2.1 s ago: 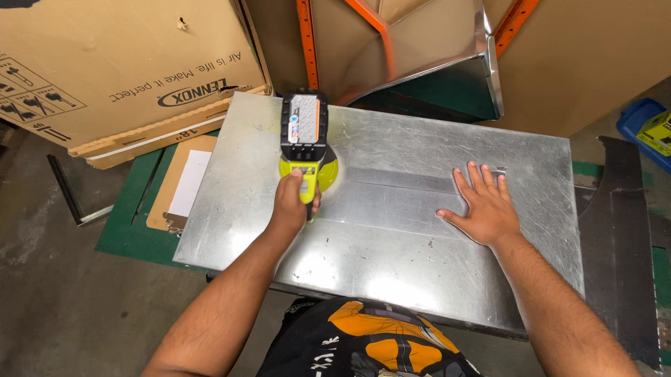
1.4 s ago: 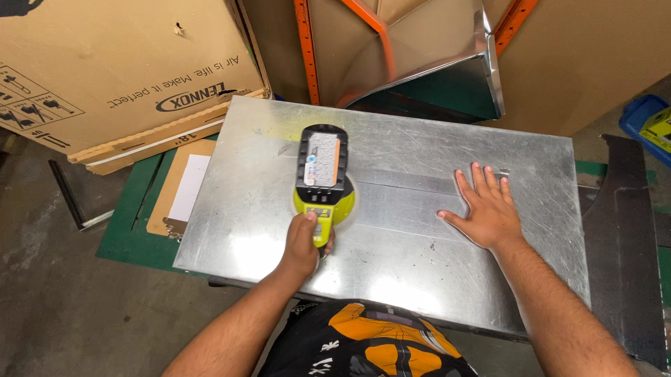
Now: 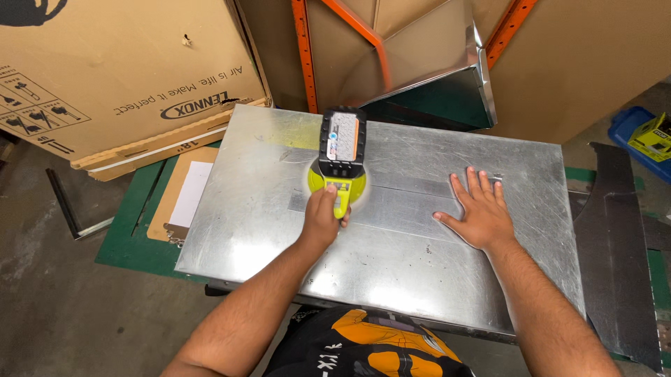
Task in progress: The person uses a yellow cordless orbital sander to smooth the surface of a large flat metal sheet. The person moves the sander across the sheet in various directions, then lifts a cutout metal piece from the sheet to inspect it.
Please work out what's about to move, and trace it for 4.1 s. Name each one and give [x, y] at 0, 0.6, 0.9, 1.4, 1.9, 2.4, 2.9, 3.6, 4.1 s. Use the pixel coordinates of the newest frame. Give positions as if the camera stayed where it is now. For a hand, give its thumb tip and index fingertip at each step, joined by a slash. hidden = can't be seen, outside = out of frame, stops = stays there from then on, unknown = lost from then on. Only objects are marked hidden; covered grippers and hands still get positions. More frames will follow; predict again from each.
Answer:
yellow cordless orbital sander: [340, 168] [318, 191] [352, 186] [335, 146] [325, 188] [367, 168] [322, 172] [381, 180] [331, 180]
left hand: [334, 184]/[349, 209] [309, 209]/[328, 236] [345, 205]/[360, 229] [329, 163]/[343, 185] [317, 206]/[337, 232] [361, 186]/[375, 210] [314, 189]/[332, 214] [373, 196]/[387, 220] [323, 196]/[339, 221]

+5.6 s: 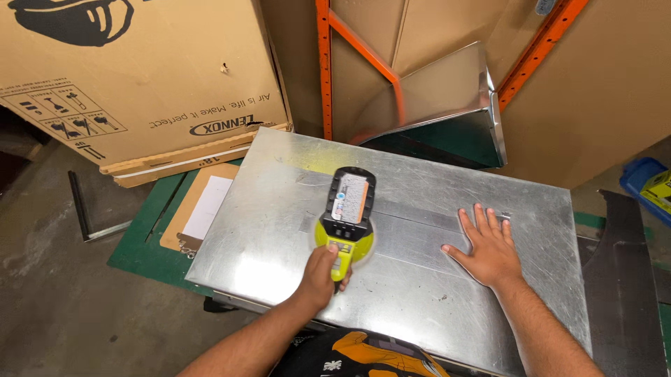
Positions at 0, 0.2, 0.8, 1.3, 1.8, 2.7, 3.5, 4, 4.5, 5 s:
yellow cordless orbital sander: [346, 225] [367, 221] [353, 189] [372, 225] [361, 191] [388, 213] [345, 218] [382, 203] [338, 201] [351, 224]
left hand: [336, 244]/[349, 272] [360, 240]/[371, 266] [347, 204]/[360, 228] [364, 243]/[375, 274] [353, 205]/[365, 229] [381, 230]/[393, 254] [335, 234]/[353, 261] [375, 219]/[388, 243] [333, 216]/[348, 240] [342, 241]/[357, 268]

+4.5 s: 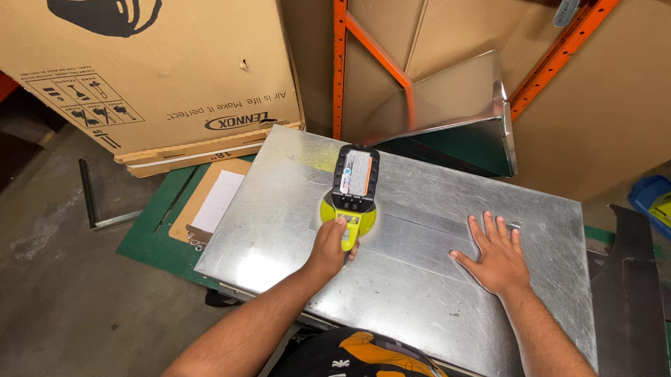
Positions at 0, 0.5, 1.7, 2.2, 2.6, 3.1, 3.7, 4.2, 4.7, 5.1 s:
yellow cordless orbital sander: [351, 201] [363, 224] [358, 221] [336, 205] [352, 226] [354, 195] [350, 227] [376, 195] [337, 203] [369, 223]
left hand: [345, 215]/[359, 240] [354, 240]/[366, 268] [350, 236]/[365, 264] [332, 220]/[347, 246] [346, 244]/[360, 271] [347, 211]/[361, 233] [343, 245]/[357, 274] [371, 207]/[382, 232] [327, 218]/[341, 244] [355, 238]/[370, 266]

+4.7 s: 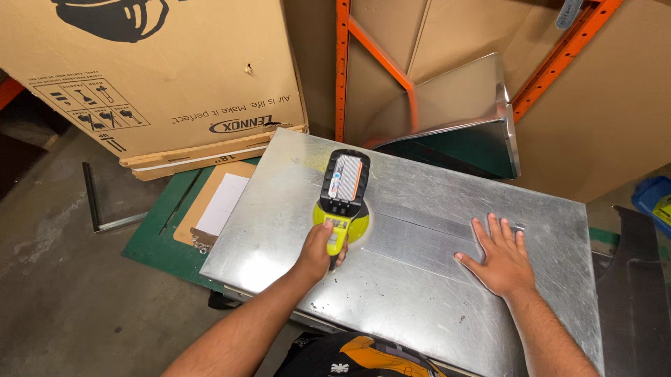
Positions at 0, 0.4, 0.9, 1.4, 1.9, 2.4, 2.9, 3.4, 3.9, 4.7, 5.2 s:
yellow cordless orbital sander: [342, 206] [374, 226] [382, 194] [375, 226] [402, 201] [382, 212] [411, 208] [381, 216] [417, 224] [394, 228] [432, 212]
left hand: [332, 221]/[347, 246] [361, 241]/[375, 269] [371, 205]/[382, 232] [363, 238]/[375, 270] [393, 215]/[404, 240] [369, 224]/[380, 255] [403, 220]/[413, 247] [371, 231]/[385, 259] [408, 240]/[421, 262] [382, 243]/[394, 272] [422, 225]/[432, 252]

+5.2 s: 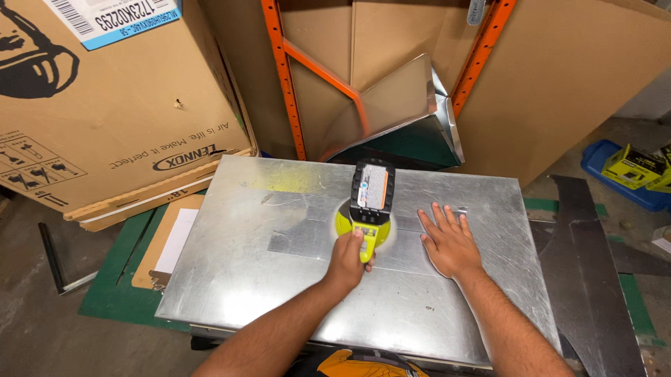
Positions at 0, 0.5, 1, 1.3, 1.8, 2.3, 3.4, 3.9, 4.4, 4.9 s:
yellow cordless orbital sander: [367, 213] [329, 218] [365, 228] [377, 208] [352, 216] [369, 227] [358, 209] [364, 205] stops
left hand: [359, 227]/[374, 251] [321, 235]/[338, 259] [354, 247]/[369, 271] [370, 223]/[384, 250] [343, 232]/[356, 259] [359, 243]/[373, 269] [352, 221]/[366, 248] [348, 221]/[370, 246] stops

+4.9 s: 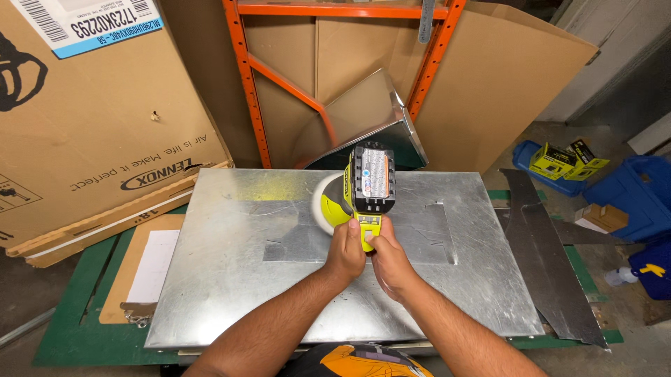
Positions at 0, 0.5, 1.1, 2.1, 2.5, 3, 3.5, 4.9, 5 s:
yellow cordless orbital sander: [360, 199] [350, 200] [289, 191] [218, 196] [216, 197] [222, 195] stops
left hand: [352, 218]/[374, 236] [343, 221]/[365, 238] [279, 215]/[305, 228] [194, 203]/[226, 217] [180, 215]/[193, 209] [352, 250]/[355, 222] [380, 243]/[373, 219] [383, 242]/[379, 213] [383, 242]/[379, 212]
right hand: [366, 238]/[366, 219] [358, 240]/[356, 214] [348, 251]/[340, 236] [351, 293]/[337, 288] [399, 270]/[387, 259] [466, 213]/[465, 214] [448, 197]/[460, 205] [449, 211]/[450, 202] [450, 212]/[450, 202]

